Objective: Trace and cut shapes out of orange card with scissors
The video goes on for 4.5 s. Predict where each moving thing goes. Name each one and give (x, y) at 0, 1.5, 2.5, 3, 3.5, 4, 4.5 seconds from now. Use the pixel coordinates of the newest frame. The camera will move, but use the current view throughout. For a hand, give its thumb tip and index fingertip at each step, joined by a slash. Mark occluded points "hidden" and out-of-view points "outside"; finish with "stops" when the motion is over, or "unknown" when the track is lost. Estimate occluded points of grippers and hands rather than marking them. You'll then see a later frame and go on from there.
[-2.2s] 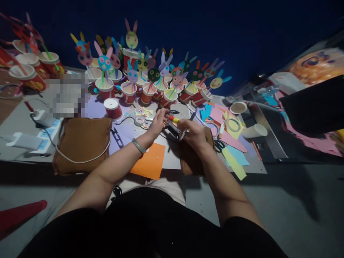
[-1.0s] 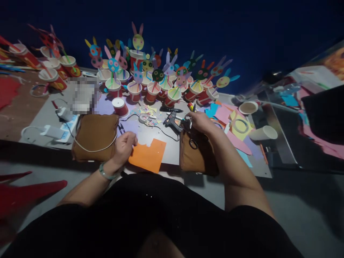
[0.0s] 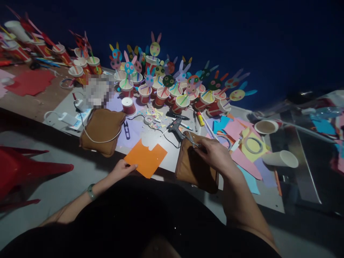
orange card sheet: (146, 158) (121, 139) (117, 132) (122, 131) (124, 133) (141, 157) (133, 155)
black-handled scissors: (194, 143) hidden (196, 139) (195, 144) (197, 148) (201, 149) (201, 149)
black hot glue gun: (175, 128) (175, 128) (175, 128) (175, 128) (175, 128) (174, 126) (164, 122)
left hand: (138, 165)/(135, 169) (109, 140)/(112, 139) (107, 138)/(108, 136) (115, 137)/(119, 125) (127, 142)/(125, 142) (128, 161)/(130, 163) (120, 155)/(125, 156)
right hand: (196, 147)/(196, 146) (158, 121)/(160, 120) (196, 138)/(201, 137) (201, 149)/(202, 147) (197, 154)/(202, 154) (176, 134)/(182, 131) (166, 131)/(170, 127)

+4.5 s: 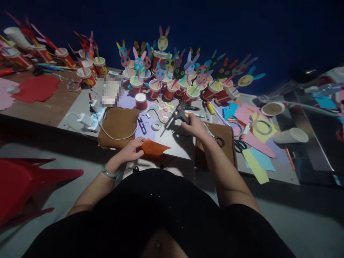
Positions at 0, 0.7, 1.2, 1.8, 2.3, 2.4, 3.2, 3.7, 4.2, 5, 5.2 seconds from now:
orange card sheet: (154, 149) (156, 158) (152, 160) (151, 162) (151, 161) (151, 160) (173, 127) (173, 124) (180, 120) (184, 139) (180, 129)
black-handled scissors: (215, 138) (215, 138) (215, 138) (215, 138) (215, 138) (215, 138) (210, 137) (222, 144) (210, 133) (194, 130) (216, 122)
black hot glue gun: (179, 115) (165, 126) (160, 114) (119, 113) (117, 113) (119, 115) stops
left hand: (142, 151)/(147, 151) (142, 157)/(144, 159) (141, 157)/(143, 160) (141, 159)/(142, 162) (141, 159)/(145, 161) (140, 158)/(147, 159) (168, 133)/(167, 122) (170, 129)/(168, 123) (178, 127)/(174, 121) (178, 140)/(176, 138) (175, 129)/(172, 126)
right hand: (182, 122)/(185, 119) (170, 133)/(173, 128) (167, 123)/(167, 118) (123, 120)/(127, 116) (116, 124)/(124, 110) (119, 127)/(125, 115) (213, 141)/(217, 139) (221, 142)/(220, 142) (195, 134)/(197, 139) (191, 143)/(199, 140) (204, 122)/(209, 123)

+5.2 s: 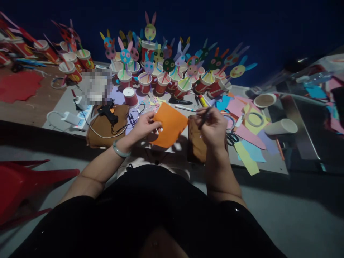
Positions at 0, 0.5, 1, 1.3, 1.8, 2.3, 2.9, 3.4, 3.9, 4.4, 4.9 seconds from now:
orange card sheet: (169, 125) (158, 116) (162, 118) (160, 117) (105, 101) (101, 104) (96, 107) (109, 111) (123, 113) (131, 116) (128, 123)
black-handled scissors: (206, 116) (167, 145) (169, 143) (169, 141) (165, 127) (160, 116) (153, 117) (160, 123) (202, 129) (191, 117) (174, 101)
left hand: (163, 125)/(161, 121) (162, 118)/(163, 118) (166, 123)/(164, 123) (161, 121)/(161, 118) (113, 102)/(109, 100) unknown
right hand: (192, 117)/(198, 117) (165, 158)/(163, 157) (165, 153)/(164, 153) (167, 150)/(165, 152) (164, 120)/(161, 133) (156, 112)/(157, 121) (147, 114)/(150, 121) (156, 120)/(157, 124) (200, 132)/(203, 132) (192, 124)/(195, 124) (175, 107)/(179, 105)

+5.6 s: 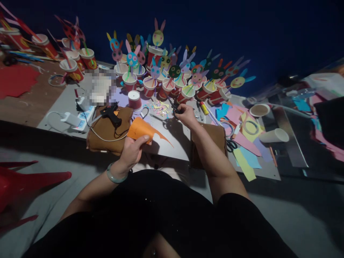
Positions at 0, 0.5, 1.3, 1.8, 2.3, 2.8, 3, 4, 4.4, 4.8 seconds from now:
orange card sheet: (144, 131) (169, 149) (171, 152) (170, 152) (170, 151) (161, 129) (155, 121) (161, 124) (162, 122) (166, 120)
black-handled scissors: (176, 108) (185, 109) (180, 107) (177, 109) (179, 109) (204, 115) (218, 131) (170, 149) stops
left hand: (150, 135)/(148, 138) (171, 160)/(174, 146) (172, 162)/(173, 156) (171, 162)/(173, 157) (171, 161)/(171, 157) (166, 138)/(164, 133) (163, 127)/(159, 123) (168, 131)/(165, 130) (168, 133)/(166, 130) (169, 133)/(166, 127)
right hand: (173, 114)/(178, 112) (178, 113)/(187, 112) (176, 111)/(185, 111) (174, 114)/(179, 111) (175, 113)/(178, 112) (196, 113)/(196, 113) (201, 142)/(196, 138) (169, 158)/(164, 157) stops

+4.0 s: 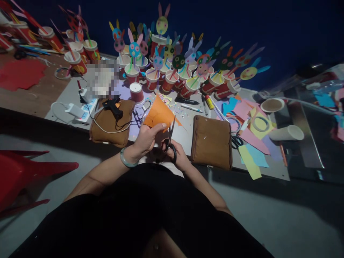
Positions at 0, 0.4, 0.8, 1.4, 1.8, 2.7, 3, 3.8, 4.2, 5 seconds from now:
orange card sheet: (161, 115) (162, 113) (166, 111) (166, 111) (165, 112) (167, 111) (166, 111) (166, 112) (165, 113) (165, 115)

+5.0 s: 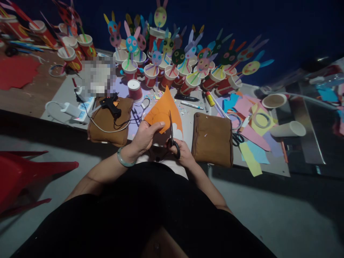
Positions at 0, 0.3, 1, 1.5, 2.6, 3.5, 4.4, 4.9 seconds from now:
orange card sheet: (164, 113) (166, 113) (166, 115) (169, 117) (174, 120) (170, 117) (165, 117) (171, 119)
black-handled scissors: (173, 138) (173, 138) (174, 139) (175, 138) (176, 139) (174, 147) stops
right hand: (169, 146)/(167, 148) (169, 146)/(168, 148) (170, 147)/(171, 151) (169, 147)/(173, 150) (174, 149)/(173, 147) (171, 157)/(171, 157) (174, 159)/(177, 158) (175, 157)/(175, 156)

